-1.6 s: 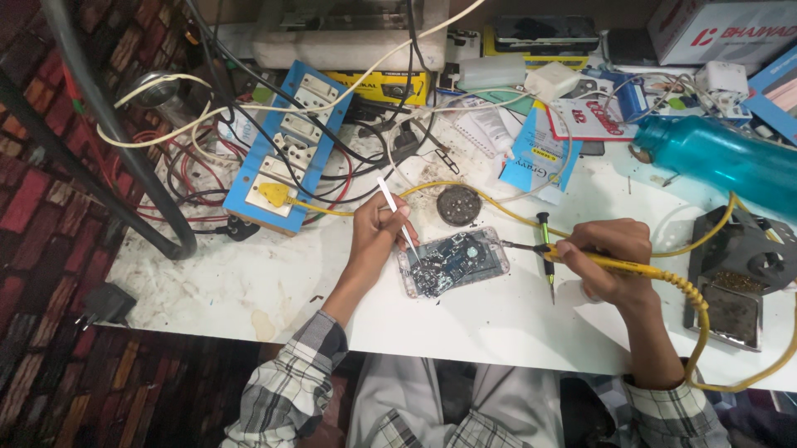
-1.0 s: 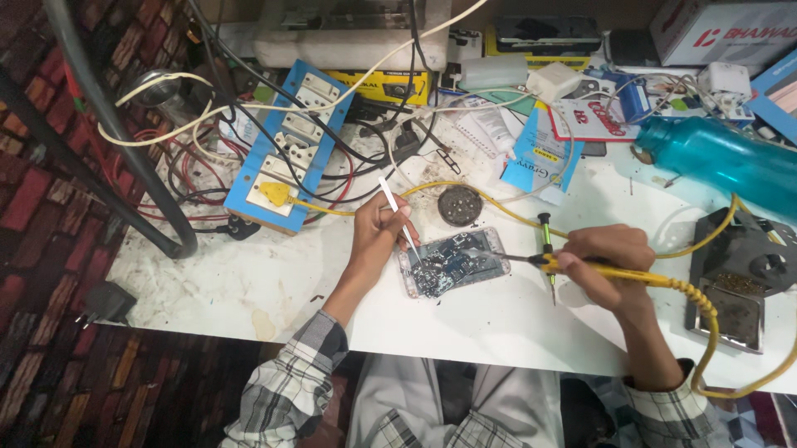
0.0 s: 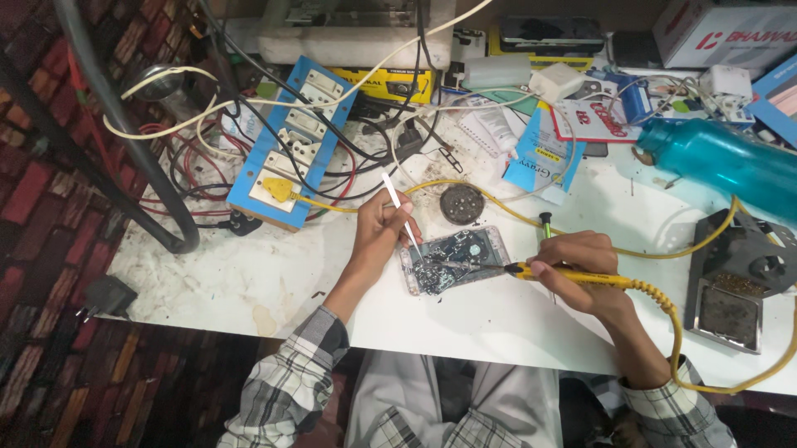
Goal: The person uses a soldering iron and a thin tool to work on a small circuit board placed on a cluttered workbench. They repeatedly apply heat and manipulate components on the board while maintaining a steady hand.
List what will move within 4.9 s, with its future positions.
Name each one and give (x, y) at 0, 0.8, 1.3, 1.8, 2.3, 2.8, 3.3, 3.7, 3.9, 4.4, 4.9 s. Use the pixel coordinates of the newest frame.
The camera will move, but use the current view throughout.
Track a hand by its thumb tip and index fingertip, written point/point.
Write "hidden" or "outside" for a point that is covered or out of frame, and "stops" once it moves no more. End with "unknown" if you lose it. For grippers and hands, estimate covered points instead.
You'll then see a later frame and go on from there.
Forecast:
yellow soldering iron: (548, 273) (545, 273) (546, 272) (543, 269) (544, 268) (541, 269) (539, 269) (545, 268) (574, 265) (555, 269) (554, 271)
thin metal tweezers: (401, 214) (403, 205) (406, 202) stops
left hand: (409, 205)/(411, 204) (411, 195)/(415, 193) (413, 191)/(417, 189) (417, 190)/(422, 193) stops
right hand: (537, 266)/(540, 267) (534, 268)/(534, 266) (540, 264)/(541, 265) (535, 262)/(535, 262) (536, 259)/(539, 263) (533, 263)/(534, 264) (531, 264)/(533, 264) (540, 259)/(541, 261) (555, 253)/(556, 254) (549, 259)/(553, 261) (547, 262)/(554, 265)

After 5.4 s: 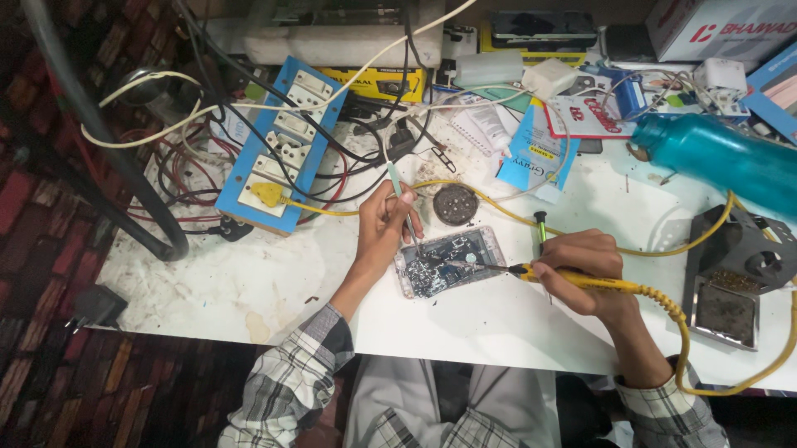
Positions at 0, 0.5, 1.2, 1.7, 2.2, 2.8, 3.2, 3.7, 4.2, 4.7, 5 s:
left hand: (410, 192)/(416, 198) (413, 196)/(419, 200) (403, 199)/(411, 207) (410, 212)/(412, 214) (411, 214)/(412, 215) (413, 215)/(415, 217) (415, 220)/(415, 219) (413, 212)/(415, 214) (412, 209)/(415, 208) (416, 217)/(423, 208) (418, 221)/(422, 210)

